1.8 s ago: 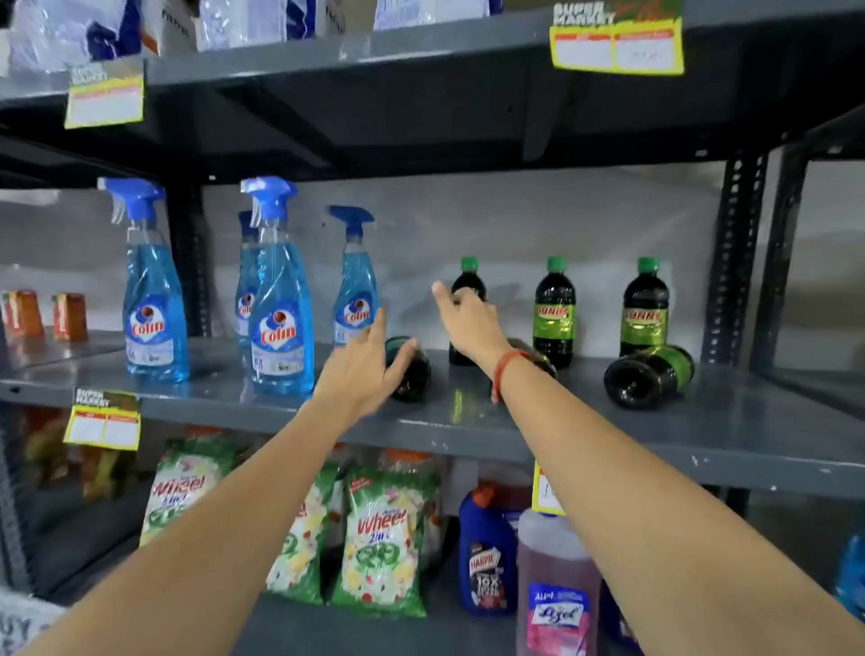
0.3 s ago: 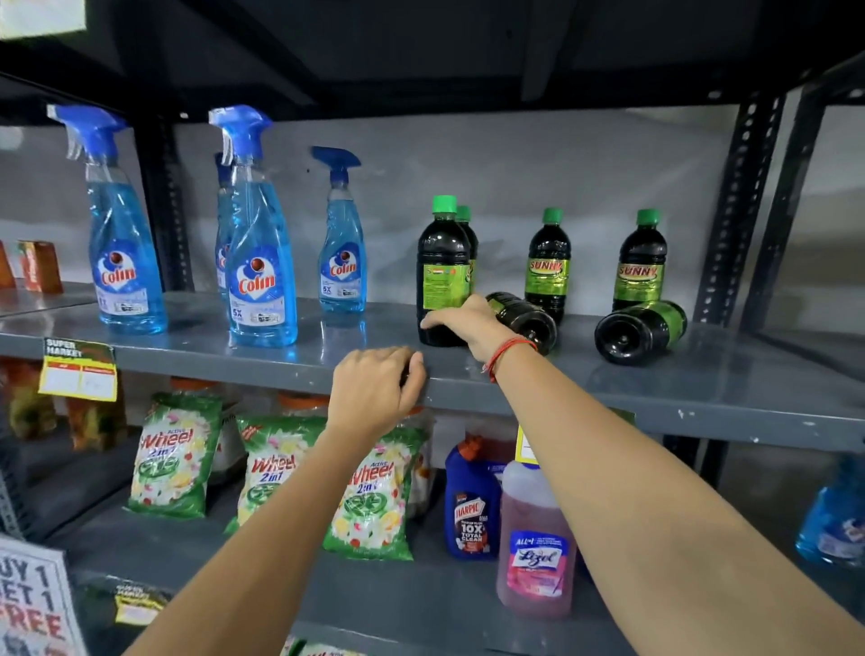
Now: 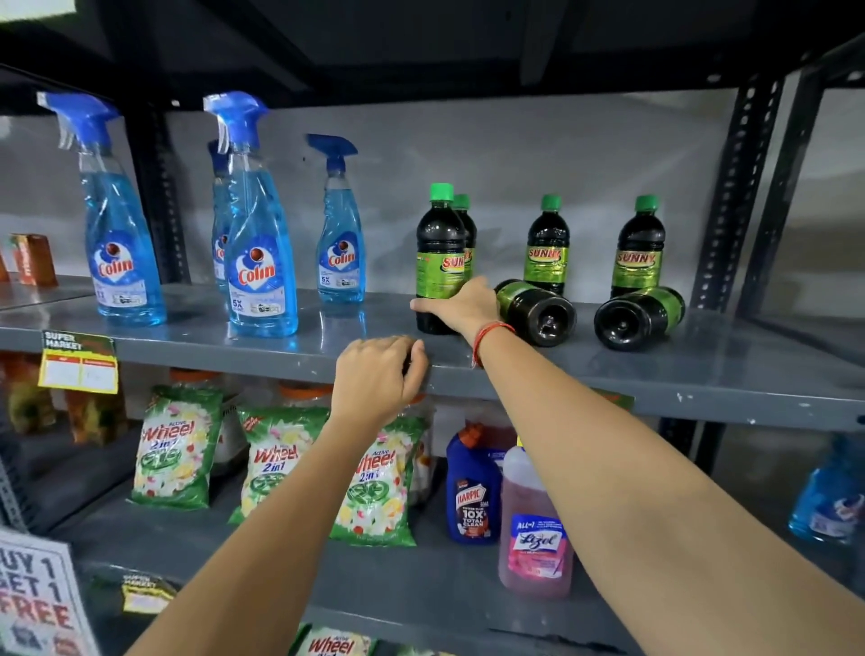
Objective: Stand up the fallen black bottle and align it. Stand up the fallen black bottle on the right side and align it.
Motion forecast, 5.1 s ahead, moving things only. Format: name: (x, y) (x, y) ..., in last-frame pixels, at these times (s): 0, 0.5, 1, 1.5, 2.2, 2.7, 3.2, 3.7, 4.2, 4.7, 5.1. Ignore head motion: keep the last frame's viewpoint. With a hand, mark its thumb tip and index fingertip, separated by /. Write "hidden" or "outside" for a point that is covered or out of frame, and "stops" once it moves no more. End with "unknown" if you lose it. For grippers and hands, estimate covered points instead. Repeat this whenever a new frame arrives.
black Sunny bottle with green cap: (441, 264) (440, 264) (439, 263) (419, 269) stops
black Sunny bottle with green cap: (535, 311) (535, 311) (535, 311) (535, 311) (535, 311) (528, 318) (543, 274) (539, 266) stops
left hand: (413, 338)/(405, 361) (413, 339)/(408, 363) (415, 343)/(407, 362) (371, 343)/(371, 355) (496, 331)/(485, 347) (496, 345)/(481, 373) (500, 353)/(486, 367) (499, 343)/(490, 354) (500, 343)/(488, 366) stops
right hand: (411, 301)/(455, 292) (404, 307)/(446, 290) (403, 298)/(437, 287) (388, 309)/(423, 291) (492, 281)/(522, 279) (485, 302)/(507, 310) (502, 292)/(535, 266) (488, 296)/(538, 285) (495, 304)/(511, 290) stops

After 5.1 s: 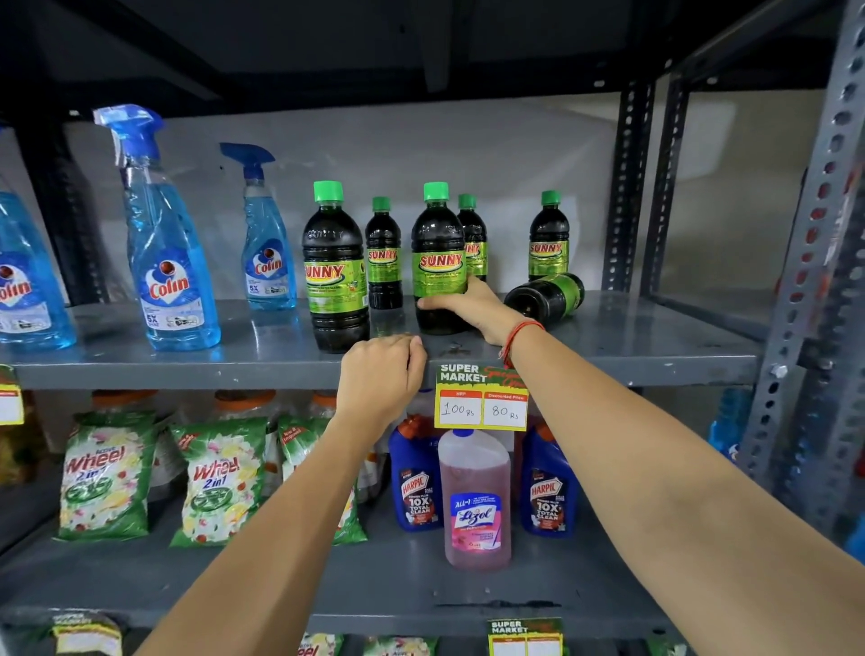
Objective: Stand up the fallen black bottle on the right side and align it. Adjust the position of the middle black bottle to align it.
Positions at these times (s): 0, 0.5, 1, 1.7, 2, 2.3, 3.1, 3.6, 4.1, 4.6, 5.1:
black Sunny bottle with green cap: (545, 299) (545, 299) (545, 299) (538, 304) (551, 296) (579, 267) (549, 258) (548, 258) (552, 259) (566, 259) (597, 266)
left hand: (412, 337)/(409, 360) (407, 343)/(402, 372) (403, 332)/(400, 358) (557, 340)/(540, 368) (550, 340)/(539, 371) (555, 335)/(538, 368) (549, 341)/(542, 370) (557, 335)/(543, 366) stops
right hand: (410, 306)/(430, 287) (421, 319)/(439, 299) (423, 313)/(446, 291) (519, 279)/(533, 296) (539, 273)/(543, 289) (564, 269)/(577, 270) (533, 307)/(546, 282) (532, 306)/(551, 283) (519, 307)/(558, 281) (538, 299)/(559, 280) (569, 307)/(585, 291)

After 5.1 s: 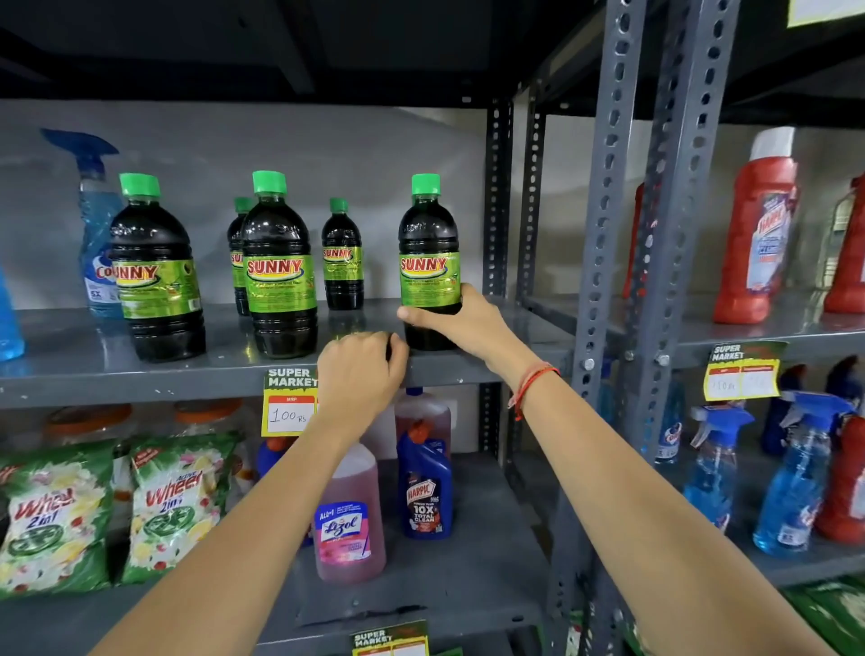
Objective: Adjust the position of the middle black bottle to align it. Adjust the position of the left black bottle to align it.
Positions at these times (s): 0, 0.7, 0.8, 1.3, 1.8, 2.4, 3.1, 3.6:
black Sunny bottle with green cap: (278, 272) (278, 272) (278, 272) (278, 272) (278, 272) (323, 271) (315, 270) (315, 270)
left hand: (391, 335)/(383, 365) (443, 344)/(436, 301) (443, 345)/(436, 300) (445, 343)/(439, 306) (251, 303)/(239, 278) (312, 337)/(302, 274) (170, 282)/(156, 252) (158, 354)/(146, 284)
right hand: (399, 307)/(425, 292) (431, 310)/(444, 292) (431, 309)/(444, 291) (436, 311)/(456, 290) (312, 284)/(342, 261) (314, 310)/(344, 269) (284, 262)/(296, 248) (151, 328)/(200, 272)

